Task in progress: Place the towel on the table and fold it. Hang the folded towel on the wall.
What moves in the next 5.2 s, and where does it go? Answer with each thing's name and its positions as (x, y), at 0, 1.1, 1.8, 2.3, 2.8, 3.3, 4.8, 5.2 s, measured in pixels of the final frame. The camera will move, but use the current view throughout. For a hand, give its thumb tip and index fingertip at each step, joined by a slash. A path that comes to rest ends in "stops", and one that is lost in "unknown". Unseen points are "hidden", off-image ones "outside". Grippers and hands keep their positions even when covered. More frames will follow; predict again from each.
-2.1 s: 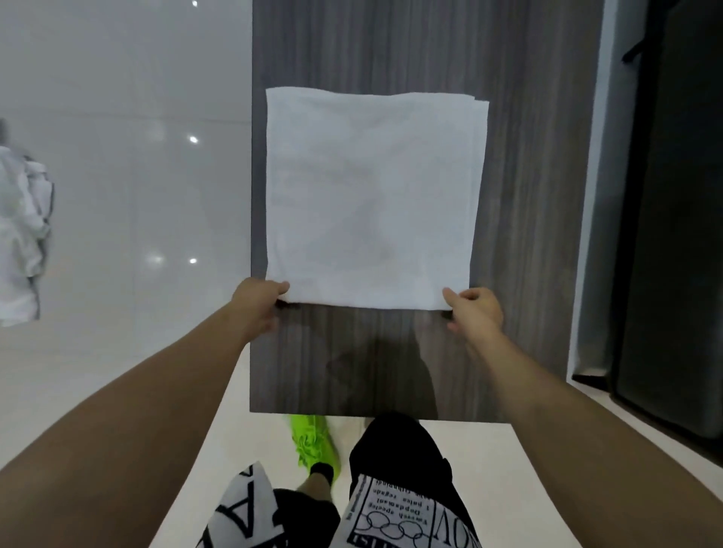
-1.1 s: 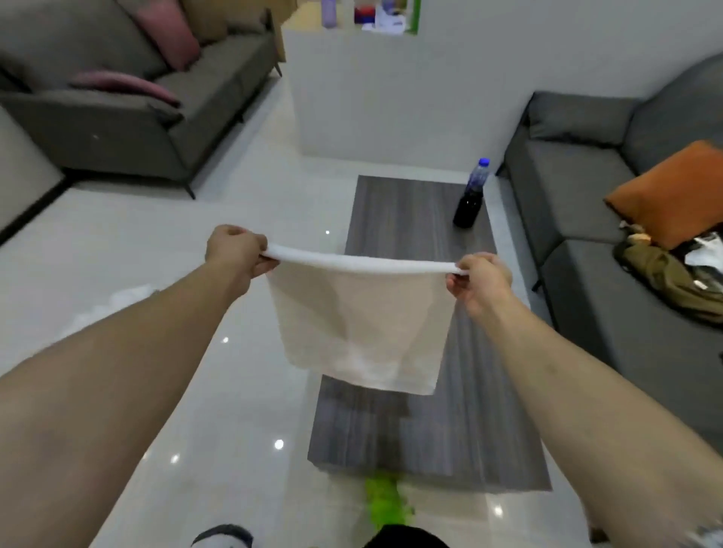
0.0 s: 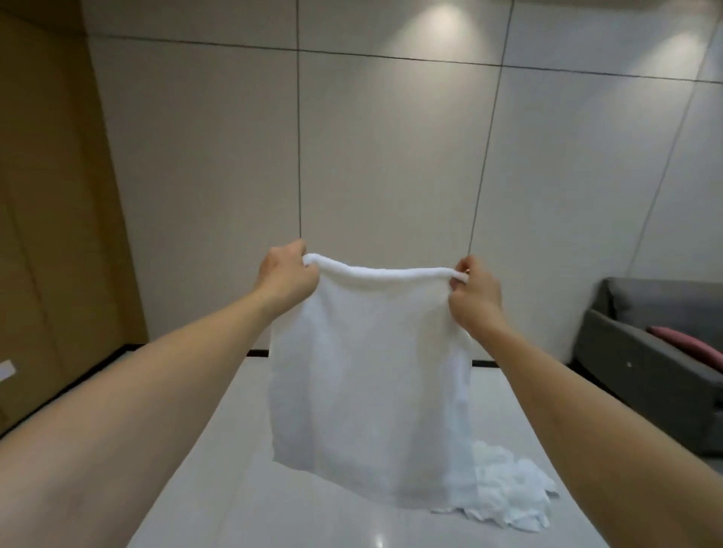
white towel: (373, 384) outside outside outside outside outside outside outside
left hand: (302, 265)/(298, 269) outside outside outside outside outside outside outside
right hand: (462, 284)/(455, 279) outside outside outside outside outside outside outside

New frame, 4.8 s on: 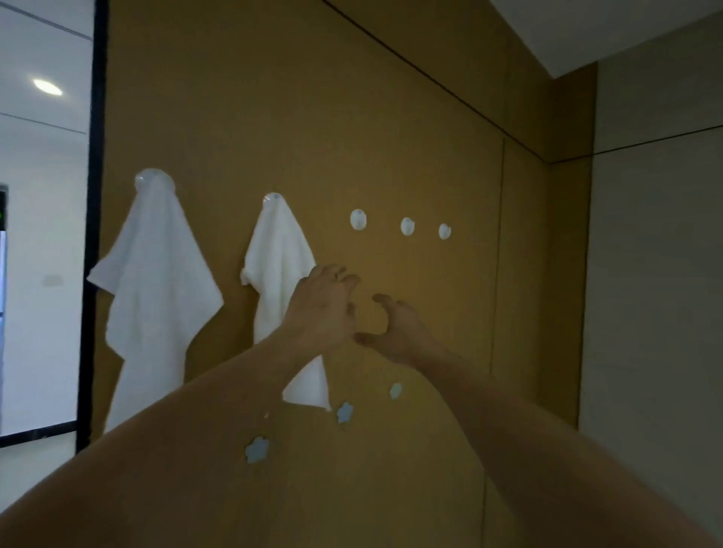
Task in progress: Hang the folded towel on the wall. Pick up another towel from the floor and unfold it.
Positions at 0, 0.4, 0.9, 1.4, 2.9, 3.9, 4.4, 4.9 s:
left hand: (351, 303)/(356, 274) (693, 394)/(686, 351) unknown
right hand: (352, 335)/(377, 294) outside unknown

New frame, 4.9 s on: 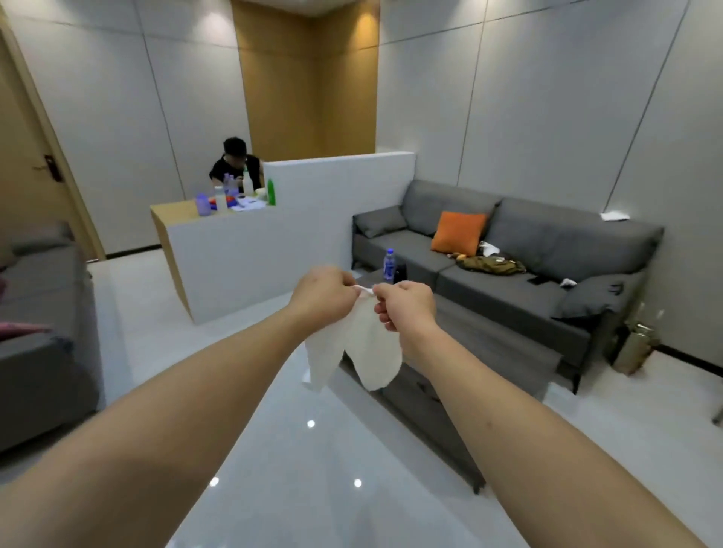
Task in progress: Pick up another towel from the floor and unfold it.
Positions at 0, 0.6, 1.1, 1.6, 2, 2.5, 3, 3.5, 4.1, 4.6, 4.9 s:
white towel: (359, 339) (535, 306) (599, 244) (601, 254) (532, 250) (462, 211) (476, 228) (522, 304) (510, 343) (497, 354) (496, 362)
left hand: (352, 286)/(355, 297) (564, 204)/(574, 210) (612, 168)/(613, 176) (572, 164)/(567, 171) (491, 187)/(491, 189) (430, 163)/(428, 166) (461, 219)/(461, 224) (529, 329)/(533, 332) (482, 346)/(484, 349) (446, 341)/(446, 345) (481, 365)/(479, 368)
right hand: (377, 290)/(376, 298) (570, 237)/(570, 247) (649, 189)/(657, 203) (636, 194)/(651, 196) (553, 192)/(558, 194) (487, 161)/(489, 165) (506, 213)/(502, 216) (558, 300)/(555, 304) (522, 321)/(525, 322) (493, 322)/(492, 323) (512, 350)/(510, 353)

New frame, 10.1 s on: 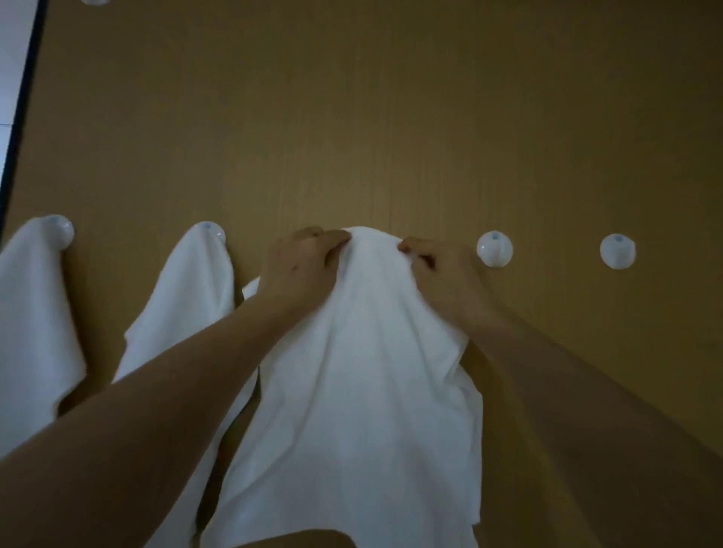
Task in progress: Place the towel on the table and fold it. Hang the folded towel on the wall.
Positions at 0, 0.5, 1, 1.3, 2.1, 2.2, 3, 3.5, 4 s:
white towel: (361, 384) (376, 428) (337, 368) (337, 368) hidden hidden hidden hidden hidden
left hand: (332, 241)/(344, 229) (350, 319)/(360, 331) (309, 382)/(320, 349) (380, 502)/(407, 443) unknown
right hand: (423, 254)/(401, 241) (365, 296)/(363, 295) (366, 440)/(394, 415) outside/(521, 526) unknown

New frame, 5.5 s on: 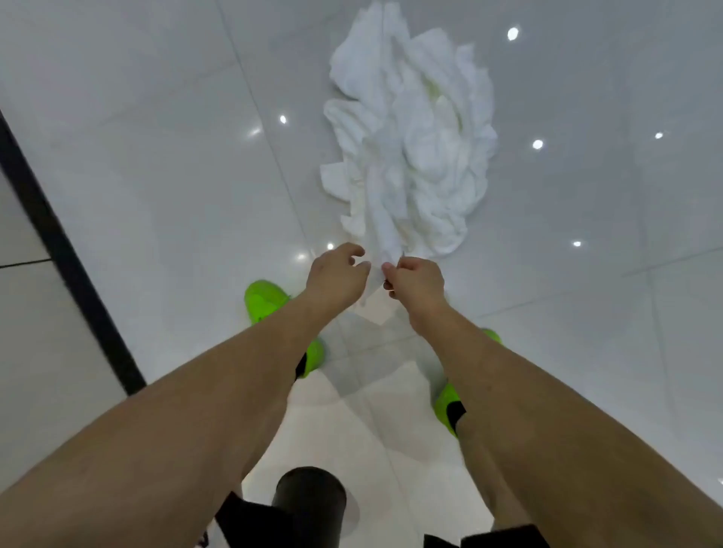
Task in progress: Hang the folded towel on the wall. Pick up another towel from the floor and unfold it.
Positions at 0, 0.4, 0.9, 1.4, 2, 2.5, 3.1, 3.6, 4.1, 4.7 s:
white towel: (386, 209) outside hidden hidden hidden hidden hidden hidden hidden hidden

